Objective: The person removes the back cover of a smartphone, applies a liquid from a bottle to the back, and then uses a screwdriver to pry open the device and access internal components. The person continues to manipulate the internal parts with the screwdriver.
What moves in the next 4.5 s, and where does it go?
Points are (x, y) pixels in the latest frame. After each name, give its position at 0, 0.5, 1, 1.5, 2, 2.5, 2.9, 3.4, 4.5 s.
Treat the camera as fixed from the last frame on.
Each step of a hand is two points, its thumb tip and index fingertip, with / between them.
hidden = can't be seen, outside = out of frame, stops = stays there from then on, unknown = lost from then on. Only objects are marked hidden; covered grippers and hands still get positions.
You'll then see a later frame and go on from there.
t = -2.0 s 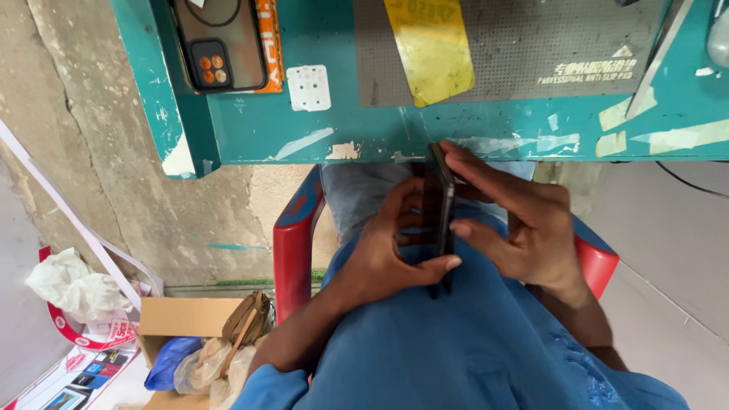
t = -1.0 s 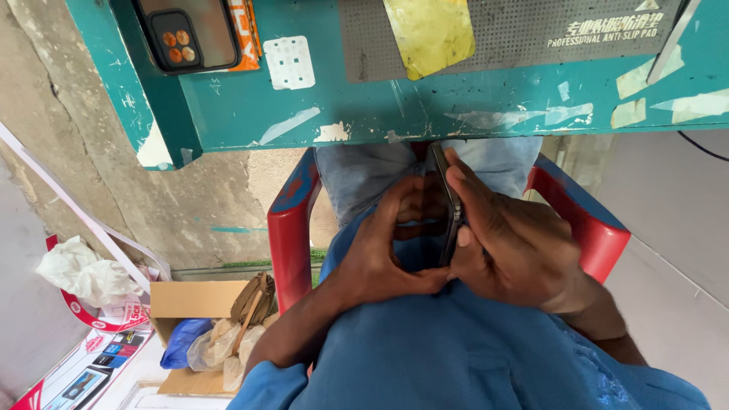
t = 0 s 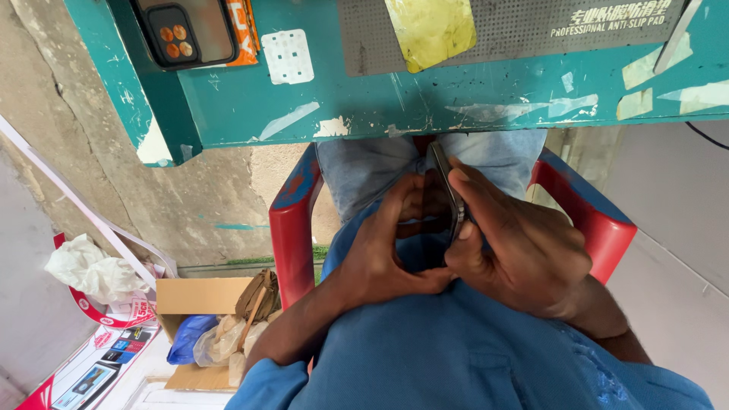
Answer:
purple Realme smartphone: (442, 212) (447, 215) (448, 218) (446, 211) (445, 232) (427, 267) (426, 273) (419, 272) (421, 260)
left hand: (454, 275)/(422, 172) (455, 281)/(424, 174) (456, 281)/(428, 177) (454, 274)/(429, 172) (439, 290)/(440, 180) (418, 305)/(452, 217) (417, 310)/(456, 220) (413, 305)/(455, 216) (408, 299)/(453, 214)
right hand: (464, 214)/(465, 168) (476, 221)/(473, 176) (482, 226)/(476, 179) (462, 229)/(471, 177) (440, 248)/(457, 198) (457, 223)/(472, 211) (460, 238)/(478, 236) (461, 247)/(459, 230) (505, 205)/(453, 197)

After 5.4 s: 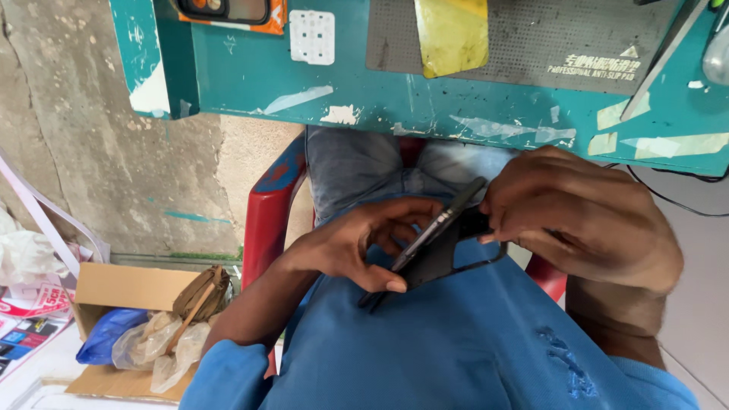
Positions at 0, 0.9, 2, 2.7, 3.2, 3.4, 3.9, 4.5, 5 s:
purple Realme smartphone: (426, 241) (439, 257) (416, 235) (301, 131) (310, 107) (325, 108) (322, 121) (354, 145) (400, 88)
yellow and black tempered glass backing sheet: (452, 32) (452, 32) (452, 32) (449, 38) (523, 298) (491, 300) (474, 281) (468, 276) (503, 199)
left hand: (403, 290)/(441, 208) (413, 323)/(455, 218) (387, 291)/(451, 222) (272, 188)/(346, 96) (258, 135)/(339, 68) (268, 138)/(349, 72) (281, 167)/(357, 82) (299, 208)/(422, 117) (353, 136)/(455, 58)
right hand: (489, 245)/(499, 227) (479, 264)/(499, 246) (460, 217)/(476, 188) (452, 32)/(484, 0) (516, 262)/(517, 249) (492, 255)/(514, 261) (466, 256)/(486, 267) (445, 250)/(448, 258) (522, 156)/(522, 117)

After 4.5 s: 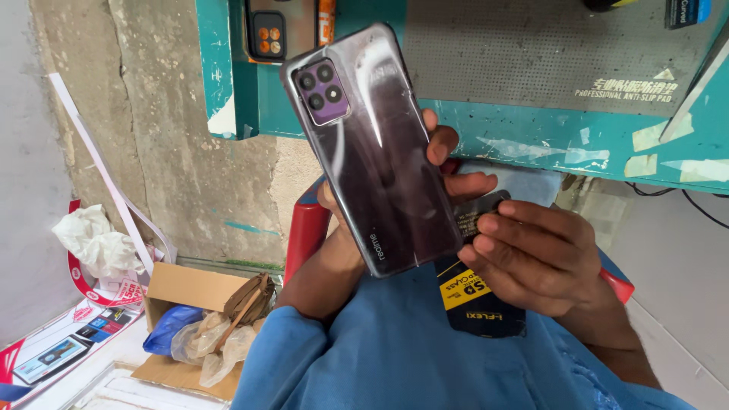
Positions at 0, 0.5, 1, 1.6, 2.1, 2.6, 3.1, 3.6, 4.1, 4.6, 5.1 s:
purple Realme smartphone: (372, 150) (412, 101) (440, 106) (436, 100) (412, 70) (423, 83) (429, 88) (444, 96) (444, 97) (447, 100) (451, 104)
yellow and black tempered glass backing sheet: (478, 271) (504, 197) (507, 223) (506, 206) (500, 200) (491, 241) (483, 248) (471, 264) (467, 270) stops
dark bottle of glue cleaner: (606, 3) (606, 3) hidden hidden outside (626, 80) (652, 91) (652, 127) (659, 142) (667, 145) (662, 165)
left hand: (326, 203)/(432, 125) (372, 143)/(461, 74) (389, 115)/(483, 102) (391, 102)/(470, 91) (363, 69)/(437, 43) (371, 81)/(454, 59) (376, 80)/(464, 72) (386, 77)/(477, 80) (385, 78)/(478, 84) (385, 78)/(484, 90) (388, 81)/(484, 94)
right hand: (459, 248)/(460, 254) (534, 162)/(533, 125) (492, 172)/(494, 159) (487, 161)/(490, 147) outside (568, 95)/(566, 85) (572, 126)/(562, 123) (564, 151)/(553, 164) (567, 167)/(544, 175) (577, 174)/(555, 182) (570, 187)/(534, 196)

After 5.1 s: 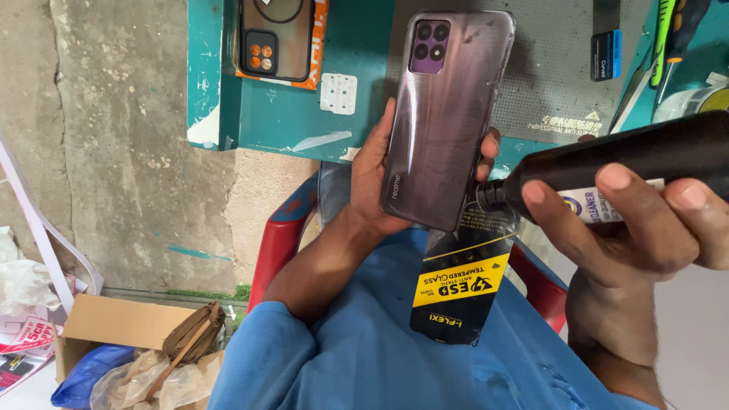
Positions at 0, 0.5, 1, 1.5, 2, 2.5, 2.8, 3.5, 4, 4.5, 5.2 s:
purple Realme smartphone: (447, 120) (451, 118) (448, 116) (451, 114) (450, 114) (443, 113) (441, 113) (428, 107) (424, 106) (433, 110) (450, 142)
yellow and black tempered glass backing sheet: (460, 271) (460, 274) (457, 270) (459, 269) (459, 265) (462, 256) (460, 256) (459, 246) (466, 237) (468, 235) (478, 244)
dark bottle of glue cleaner: (621, 169) (620, 192) (601, 197) (611, 193) (607, 180) (604, 152) (608, 154) (615, 111) (617, 52) (639, 40) (639, 40)
left hand: (389, 97)/(476, 112) (389, 98)/(479, 113) (390, 96)/(474, 108) (392, 94)/(477, 109) (391, 94)/(475, 106) (392, 89)/(470, 95) (390, 88)/(470, 94) (377, 89)/(460, 86) (371, 89)/(461, 88) (381, 97)/(470, 110) (406, 125)/(484, 136)
right hand: (542, 194)/(520, 198) (581, 178)/(540, 176) (571, 194)/(533, 217) (581, 190)/(541, 206) (545, 178)/(521, 203) (525, 164)/(519, 171) (517, 171)/(522, 163) (540, 122)/(591, 91) (538, 73)/(608, 26) (473, 196)/(471, 186) (482, 186)/(483, 173)

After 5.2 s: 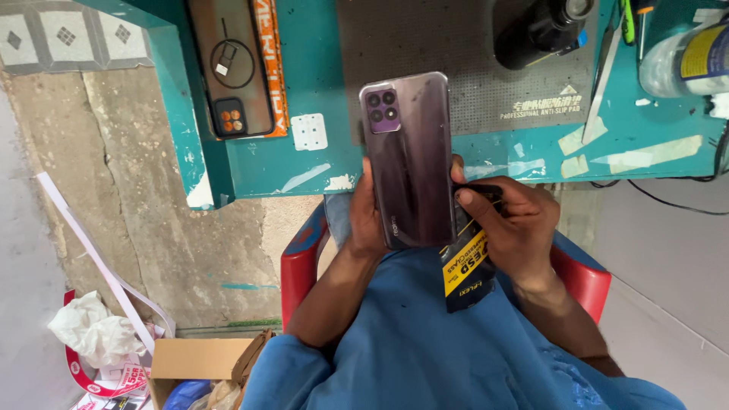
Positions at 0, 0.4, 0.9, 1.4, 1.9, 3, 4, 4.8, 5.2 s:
purple Realme smartphone: (408, 161) (413, 165) (406, 179) (411, 196) (413, 199) (403, 201) (412, 199) (414, 223) (418, 218)
yellow and black tempered glass backing sheet: (467, 251) (470, 244) (465, 254) (467, 263) (470, 267) (469, 255) (467, 256) (475, 268) (483, 255)
left hand: (359, 155)/(444, 146) (366, 161)/(447, 148) (348, 154)/(437, 148) (351, 170)/(446, 156) (353, 178)/(449, 159) (341, 204)/(433, 165) (346, 212)/(412, 149) (346, 243)/(411, 170) (360, 221)/(427, 170)
right hand: (462, 190)/(461, 177) (470, 186)/(470, 173) (463, 207)/(466, 203) (472, 216)/(475, 215) (471, 219)/(477, 219) (457, 228)/(474, 214) (472, 200)/(476, 209) (470, 214)/(478, 225) (471, 211)/(489, 216)

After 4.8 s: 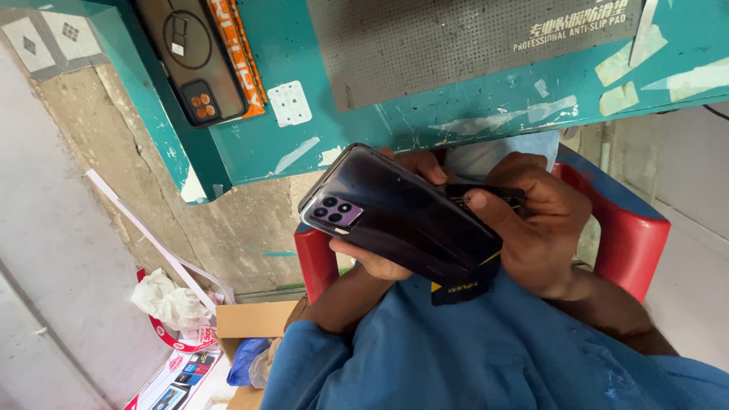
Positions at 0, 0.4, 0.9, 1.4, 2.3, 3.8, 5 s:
purple Realme smartphone: (401, 216) (410, 206) (407, 197) (396, 199) (401, 198) (399, 183) (405, 186)
yellow and black tempered glass backing sheet: (481, 260) (490, 243) (486, 237) (480, 242) (482, 251) (476, 256) (479, 262)
dark bottle of glue cleaner: hidden hidden hidden hidden hidden (462, 125) (496, 139)
left hand: (326, 250)/(390, 154) (338, 223)/(419, 144) (336, 201)/(414, 139) (325, 199)/(417, 145) (330, 195)/(431, 146) (337, 158)/(414, 131) (339, 160)/(416, 133)
right hand: (471, 196)/(483, 206) (472, 191)/(495, 195) (464, 189)/(487, 184) (451, 212)/(475, 189) (455, 214)/(478, 196) (493, 111)/(473, 140) (508, 143)/(488, 164)

